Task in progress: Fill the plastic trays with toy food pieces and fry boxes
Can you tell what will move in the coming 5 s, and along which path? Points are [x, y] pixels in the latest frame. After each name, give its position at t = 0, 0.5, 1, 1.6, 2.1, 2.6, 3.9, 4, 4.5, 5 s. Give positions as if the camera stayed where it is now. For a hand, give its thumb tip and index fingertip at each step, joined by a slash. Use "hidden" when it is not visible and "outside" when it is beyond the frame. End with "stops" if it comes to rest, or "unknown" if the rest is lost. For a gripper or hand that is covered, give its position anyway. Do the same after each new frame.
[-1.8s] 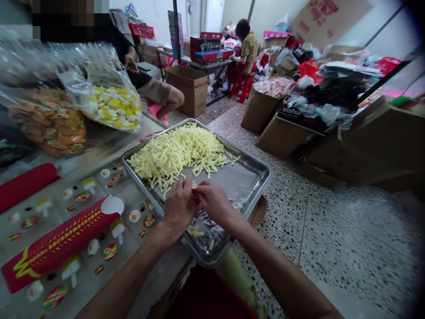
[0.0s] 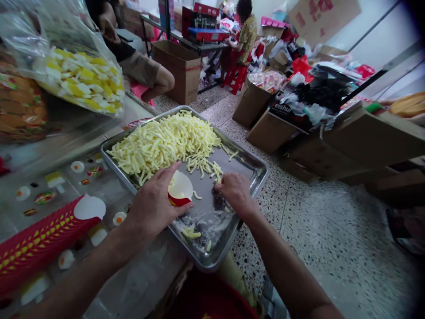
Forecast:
red toy fry box: [180, 190] [205, 201] [213, 199] [201, 185] [204, 190] [197, 185] [170, 195] [171, 195] [146, 209] outside
left hand: [189, 201]/[181, 164] [203, 210]/[205, 178] [212, 201]/[215, 183] [212, 200]/[203, 164] [207, 192]/[204, 175] [206, 190]/[202, 166] [177, 206]/[167, 175] [178, 204]/[169, 176] [157, 207]/[138, 177] outside
right hand: [215, 185]/[221, 185] [229, 192]/[228, 191] [218, 196]/[215, 198] [220, 172]/[212, 172] [208, 191]/[206, 196] [202, 192]/[200, 186] [192, 188]/[190, 187] [181, 193]/[179, 195] [148, 200]/[145, 198] outside

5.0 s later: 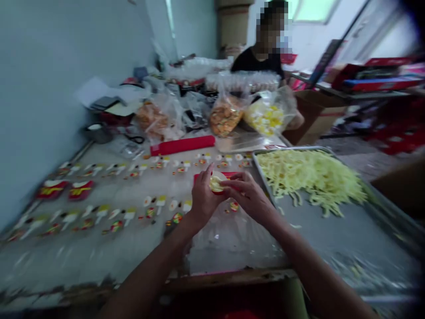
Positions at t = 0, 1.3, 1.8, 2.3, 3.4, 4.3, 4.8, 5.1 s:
red toy fry box: [217, 183] [106, 191] hidden hidden hidden hidden hidden hidden
red toy fry box: hidden hidden [238, 176] [241, 177] [295, 187] [319, 206] [328, 196] [329, 190]
left hand: [230, 189]/[215, 165] [102, 195]/[106, 189] unknown
right hand: [225, 190]/[218, 184] [112, 185]/[110, 188] [241, 176]/[240, 180] [246, 176]/[243, 180] [359, 230]/[355, 219] [336, 206]/[341, 209] [336, 197]/[329, 198] [339, 193]/[334, 190]

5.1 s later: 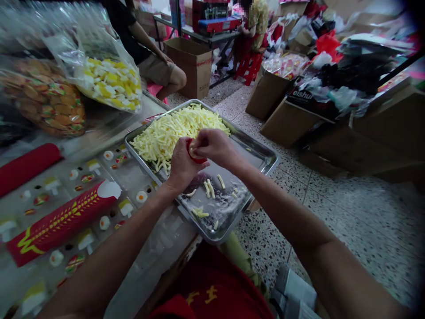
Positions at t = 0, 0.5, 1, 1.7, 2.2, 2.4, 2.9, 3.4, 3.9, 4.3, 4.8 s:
red toy fry box: [196, 152] [163, 156] [179, 173] [181, 168] [176, 169] [172, 164] [165, 165] [175, 166] [187, 176] [197, 176] outside
left hand: [208, 163]/[193, 143] [179, 169]/[156, 142] [185, 184]/[173, 163] [189, 175]/[178, 158] [188, 178]/[172, 154] [185, 174]/[169, 151] [180, 175]/[162, 151] [188, 176]/[173, 153] [194, 185]/[185, 165] [202, 183]/[195, 166] [58, 268]/outside
right hand: [199, 152]/[195, 151] [210, 188]/[215, 189] [185, 166]/[188, 168] [191, 162]/[188, 165] [226, 154]/[221, 149] [228, 151]/[222, 149] [227, 149]/[226, 151] [218, 160]/[215, 158] [221, 154]/[218, 155] [197, 176]/[195, 180] outside

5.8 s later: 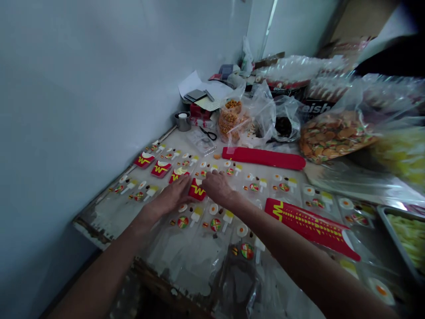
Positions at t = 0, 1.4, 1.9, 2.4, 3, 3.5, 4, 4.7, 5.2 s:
red toy fry box: hidden [350, 229] [416, 272] outside outside outside outside outside outside
right hand: [201, 186]/[205, 186] [359, 230]/[350, 230] outside outside outside outside unknown

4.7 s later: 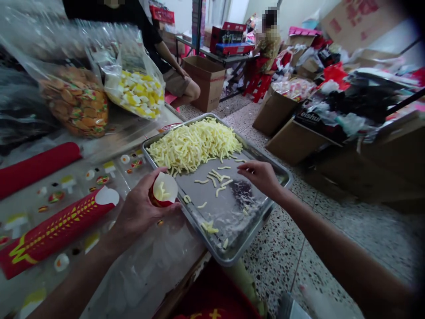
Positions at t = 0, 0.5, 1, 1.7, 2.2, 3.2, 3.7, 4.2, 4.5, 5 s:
red toy fry box: [163, 191] [163, 186] [172, 189] [206, 180] [205, 179] [170, 185] [152, 196] outside outside outside
left hand: [181, 203]/[167, 170] [180, 196]/[168, 165] [184, 200]/[174, 167] [207, 190]/[206, 168] [212, 184]/[210, 159] [181, 198]/[172, 167] [154, 203]/[141, 180] outside outside outside
right hand: [237, 173]/[235, 169] [230, 177]/[224, 177] [218, 170]/[226, 170] [215, 173]/[217, 175] unknown

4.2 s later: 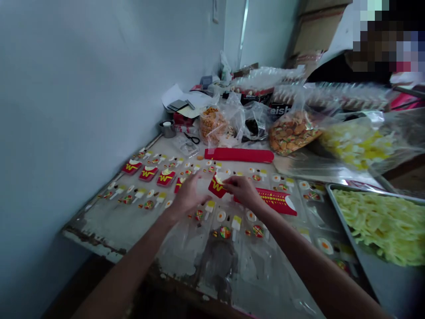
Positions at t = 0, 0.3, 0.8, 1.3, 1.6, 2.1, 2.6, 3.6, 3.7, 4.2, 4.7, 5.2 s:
red toy fry box: [218, 185] [207, 185] [209, 182] [211, 182] [211, 182] hidden hidden hidden hidden hidden hidden hidden
red toy fry box: hidden hidden hidden [288, 196] [325, 209] [360, 224] [421, 253] outside outside outside outside outside
left hand: [210, 195]/[204, 170] [203, 191]/[207, 176] [207, 189]/[211, 182] [290, 209]/[294, 191] [318, 221]/[330, 191] [368, 239]/[370, 200] outside outside outside outside outside outside
right hand: [223, 186]/[221, 186] [213, 181]/[210, 182] [240, 180]/[237, 180] [288, 198]/[287, 201] [337, 214]/[332, 218] outside outside outside outside outside outside outside

